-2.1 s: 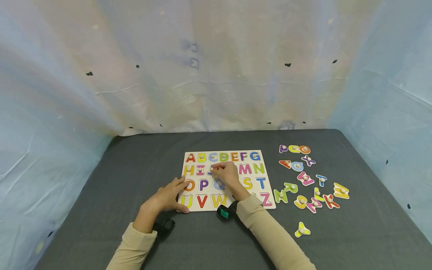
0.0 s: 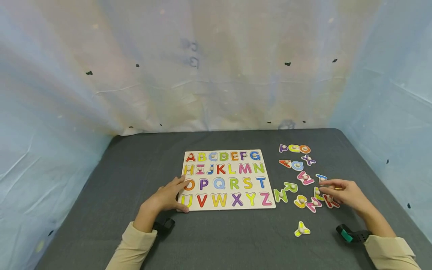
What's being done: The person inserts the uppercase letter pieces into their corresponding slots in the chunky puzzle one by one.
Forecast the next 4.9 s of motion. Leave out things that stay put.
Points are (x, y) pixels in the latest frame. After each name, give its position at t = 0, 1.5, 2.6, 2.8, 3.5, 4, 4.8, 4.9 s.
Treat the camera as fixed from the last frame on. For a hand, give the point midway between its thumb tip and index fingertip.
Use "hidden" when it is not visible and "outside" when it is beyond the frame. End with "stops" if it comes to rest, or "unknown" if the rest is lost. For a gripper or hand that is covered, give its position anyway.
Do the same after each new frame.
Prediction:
red letter K piece: (331, 202) (325, 189) (263, 170) (254, 169) (225, 167) (220, 168) stops
right hand: (317, 188) (323, 190) (260, 171) (249, 170) (222, 167) (215, 167) stops

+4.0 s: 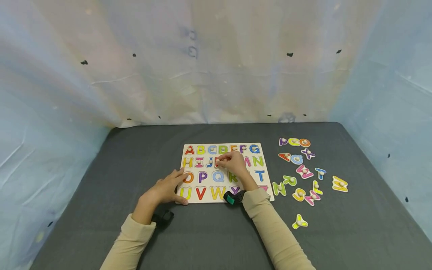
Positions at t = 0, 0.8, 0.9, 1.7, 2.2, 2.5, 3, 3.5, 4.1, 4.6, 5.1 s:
yellow-green letter L piece: (317, 188) (317, 188) (317, 188) (317, 188) (317, 188) (317, 188) (317, 188) (317, 188) (316, 187) (303, 178) (273, 171)
right hand: (214, 161) (214, 161) (214, 161) (242, 151) (274, 157) (295, 165) (315, 181) (315, 189) (314, 187) (301, 179) (271, 173)

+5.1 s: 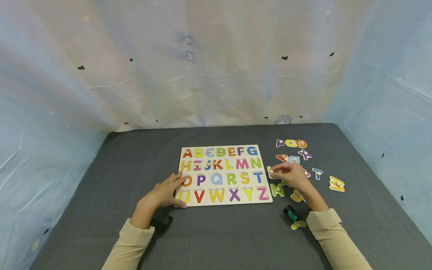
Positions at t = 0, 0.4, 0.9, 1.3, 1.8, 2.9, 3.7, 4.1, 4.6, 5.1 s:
yellow-green letter L piece: (271, 173) (251, 168) (233, 165) (228, 165) stops
right hand: (269, 174) (248, 169) (229, 165) (224, 164) (224, 164) (252, 162) (291, 165) (299, 171) stops

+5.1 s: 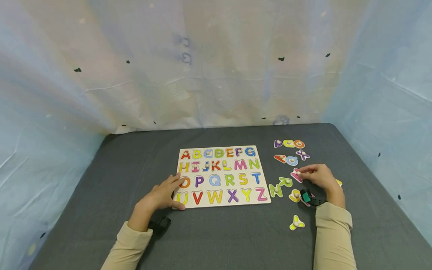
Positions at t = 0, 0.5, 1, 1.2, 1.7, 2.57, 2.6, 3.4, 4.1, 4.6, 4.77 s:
pink letter M piece: (298, 175) (293, 171) (277, 167) (268, 167) (245, 166) (240, 165) stops
right hand: (297, 174) (292, 170) (277, 167) (268, 167) (246, 166) (237, 164) (237, 164) (249, 165) (270, 188) (273, 192) (274, 192)

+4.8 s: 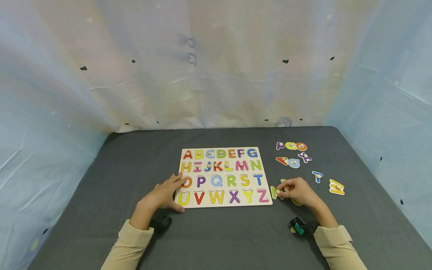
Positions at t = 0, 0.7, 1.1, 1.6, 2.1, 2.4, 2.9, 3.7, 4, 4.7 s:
green letter N piece: (277, 193) (271, 177) (260, 169) (257, 165) stops
right hand: (275, 194) (270, 179) (260, 171) (257, 164) (254, 164) (255, 164) (273, 178) (301, 155) (298, 151) (297, 151)

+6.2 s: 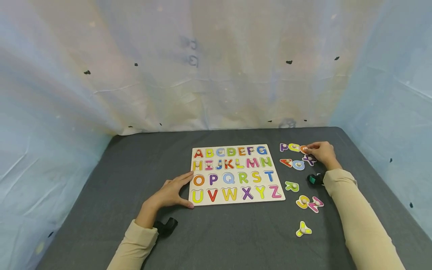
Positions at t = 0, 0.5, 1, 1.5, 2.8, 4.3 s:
orange letter O piece: (305, 149) (291, 148) (252, 160) (218, 170) (199, 179) (198, 180)
right hand: (305, 149) (291, 149) (250, 160) (216, 171) (195, 180) (234, 159)

